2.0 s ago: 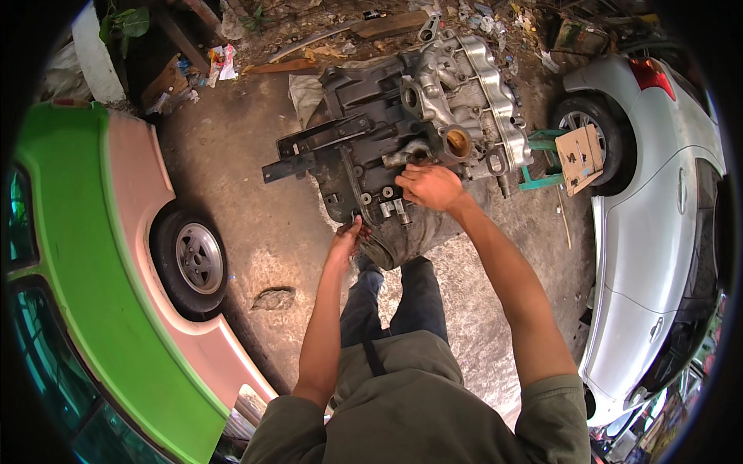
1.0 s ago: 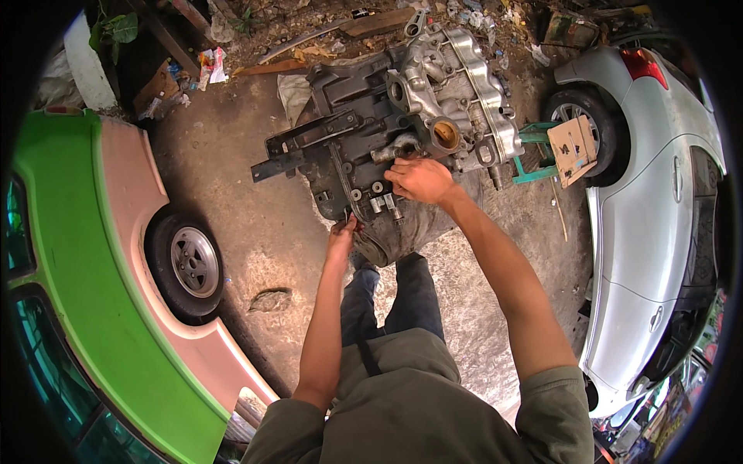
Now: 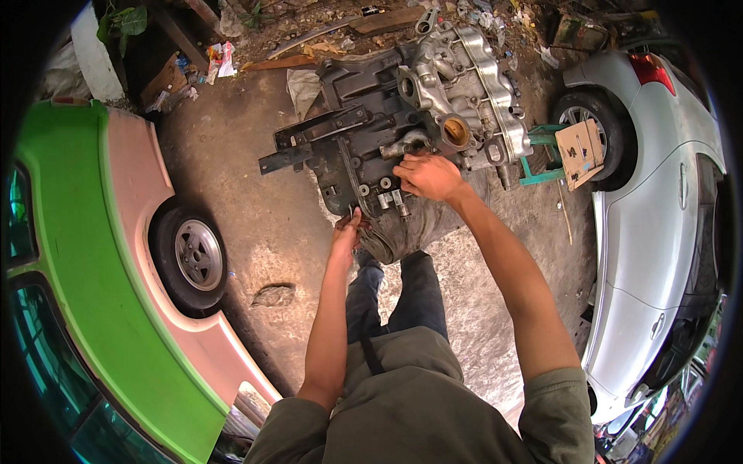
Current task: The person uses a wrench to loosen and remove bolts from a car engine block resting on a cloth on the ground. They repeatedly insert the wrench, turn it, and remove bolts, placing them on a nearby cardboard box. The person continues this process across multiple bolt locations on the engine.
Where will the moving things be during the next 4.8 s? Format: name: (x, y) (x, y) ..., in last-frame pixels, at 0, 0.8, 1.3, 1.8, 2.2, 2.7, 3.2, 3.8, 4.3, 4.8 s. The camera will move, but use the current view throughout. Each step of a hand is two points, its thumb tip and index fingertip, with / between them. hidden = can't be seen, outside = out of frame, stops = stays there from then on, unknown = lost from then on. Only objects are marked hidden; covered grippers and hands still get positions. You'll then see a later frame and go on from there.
small silver wrench: (352, 216) (352, 213) (349, 215) (336, 224) (347, 215) (350, 216) (343, 217) (349, 212) (362, 211) (364, 216)
left hand: (358, 207)/(364, 218) (364, 215)/(362, 211) (365, 217)/(362, 211) (354, 222)/(352, 217) (363, 215)/(362, 213) (365, 215)/(364, 215) (361, 221)/(357, 213) (363, 213)/(362, 214) (369, 209)/(373, 214) (373, 216)/(378, 223)
right hand: (406, 189)/(400, 174) (407, 188)/(400, 174) (407, 188)/(401, 173) (406, 184)/(403, 174) (407, 184)/(404, 174) (406, 187)/(400, 174) (404, 187)/(397, 174) (405, 182)/(400, 172) (416, 184)/(416, 174) (413, 201)/(415, 193)

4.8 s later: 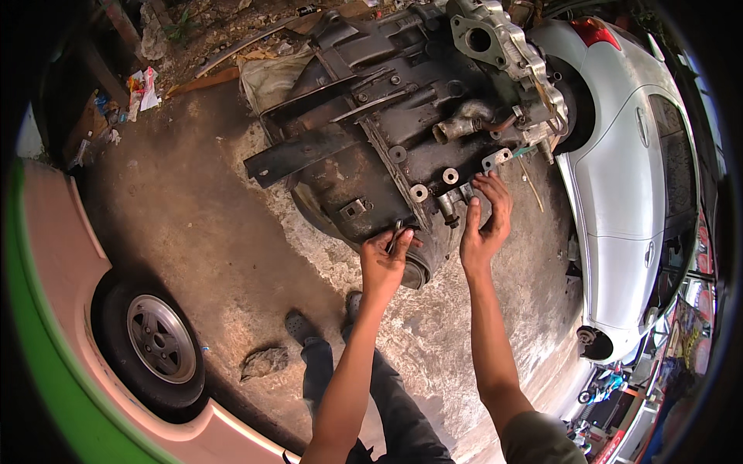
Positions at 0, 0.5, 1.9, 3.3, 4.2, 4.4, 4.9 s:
small silver wrench: (396, 234) (416, 224) (426, 232) (419, 227) (429, 232) (416, 231) (407, 226)
right hand: (471, 196)/(472, 186) (486, 208)/(501, 191) (483, 215)/(492, 201) (488, 221)/(492, 201) (485, 227)/(491, 204) stops

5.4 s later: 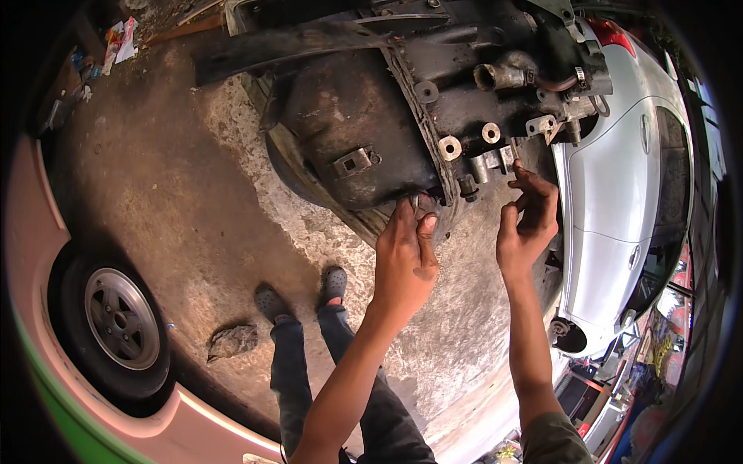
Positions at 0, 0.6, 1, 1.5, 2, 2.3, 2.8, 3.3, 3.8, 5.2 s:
small silver wrench: (416, 208) (424, 231) (434, 215) (428, 208) (438, 209) (440, 209) (439, 208) (419, 221) (422, 219) (427, 220)
left hand: (429, 212)/(425, 197) (431, 227)/(430, 204) (443, 222)/(441, 197) (433, 213)/(426, 197) (446, 218)/(432, 211) (447, 218)/(435, 209) (436, 220)/(438, 210) (426, 232)/(414, 205) (428, 234)/(432, 206) (431, 242)/(418, 214)
right hand: (510, 205)/(523, 177) (509, 206)/(519, 174) (510, 207)/(520, 173) (508, 206)/(524, 174) (508, 209)/(526, 173) (509, 210)/(525, 172) (509, 211)/(525, 172) (507, 209)/(524, 174) (503, 210)/(523, 173) (502, 220)/(526, 182)

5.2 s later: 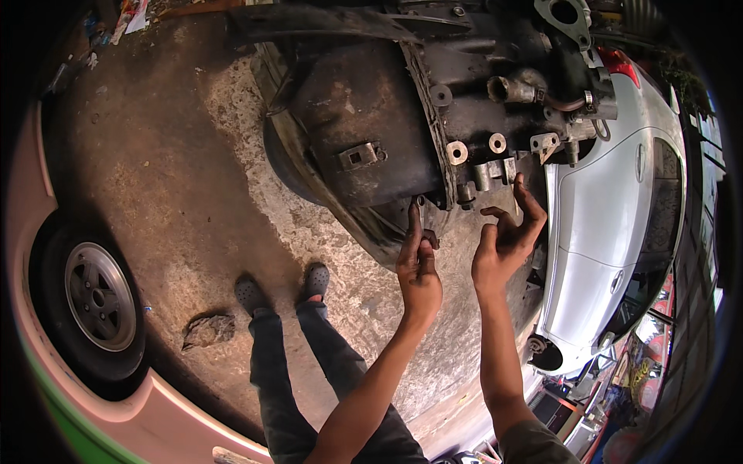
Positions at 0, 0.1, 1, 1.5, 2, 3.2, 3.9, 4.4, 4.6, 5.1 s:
small silver wrench: (420, 218) (416, 216) (431, 207) (441, 202) (418, 199) (437, 196) (438, 199) (433, 199) (433, 198) (413, 214)
left hand: (423, 240)/(412, 210) (416, 242)/(412, 209) (416, 202)/(416, 199) (438, 260)/(433, 229) (409, 204)/(411, 188) (431, 215)/(417, 189) (435, 219)/(432, 204) (426, 202)/(436, 201) (427, 199)/(433, 206) (412, 231)/(408, 212)

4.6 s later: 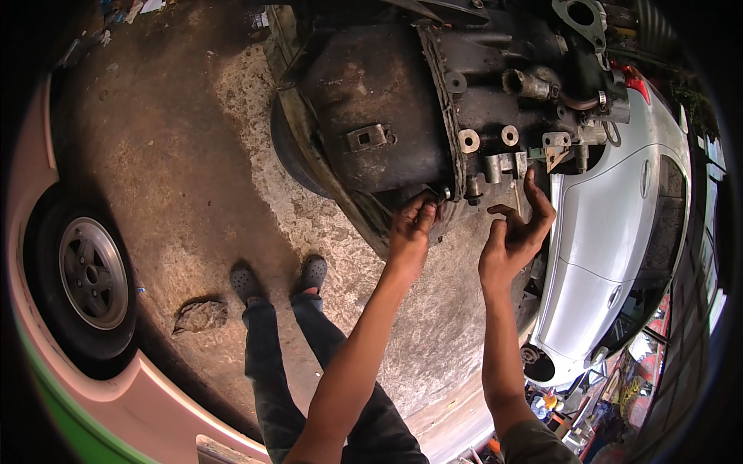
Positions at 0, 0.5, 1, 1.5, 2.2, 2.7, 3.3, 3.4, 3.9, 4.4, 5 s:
small silver wrench: (439, 200) (418, 212) (430, 197) (431, 195) (432, 192) (443, 201) (429, 205) (429, 205) (429, 211) (434, 197) (425, 202)
left hand: (433, 200)/(439, 207) (416, 230)/(412, 211) (421, 198)/(425, 198) (424, 184)/(428, 184) (429, 184)/(433, 184) (454, 284)/(437, 205) (420, 214)/(431, 191) (421, 225)/(434, 193) (425, 225)/(426, 204) (427, 205)/(441, 199) (460, 258)/(449, 216)

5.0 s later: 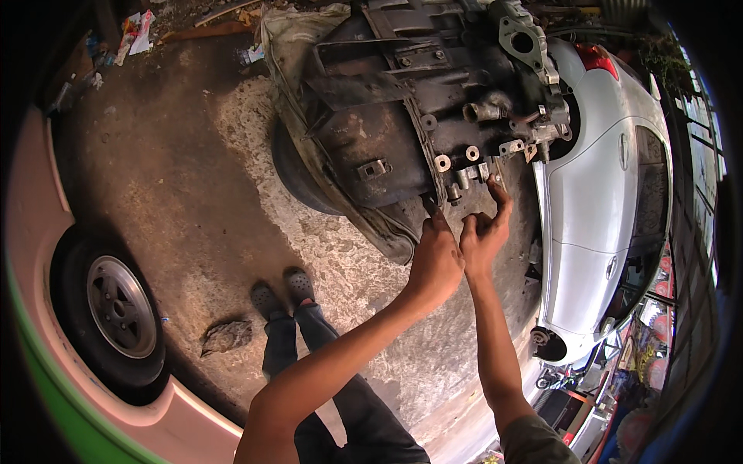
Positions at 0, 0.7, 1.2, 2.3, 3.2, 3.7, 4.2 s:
left hand: (450, 247)/(437, 216) (414, 222)/(408, 206) (415, 228)/(419, 208) (428, 226)/(423, 209) (410, 212)/(412, 204) (419, 208)/(417, 204) (406, 227)/(417, 197)
right hand: (475, 217)/(493, 183) (485, 216)/(495, 183) (468, 153)/(461, 126) (464, 159)/(456, 135) stops

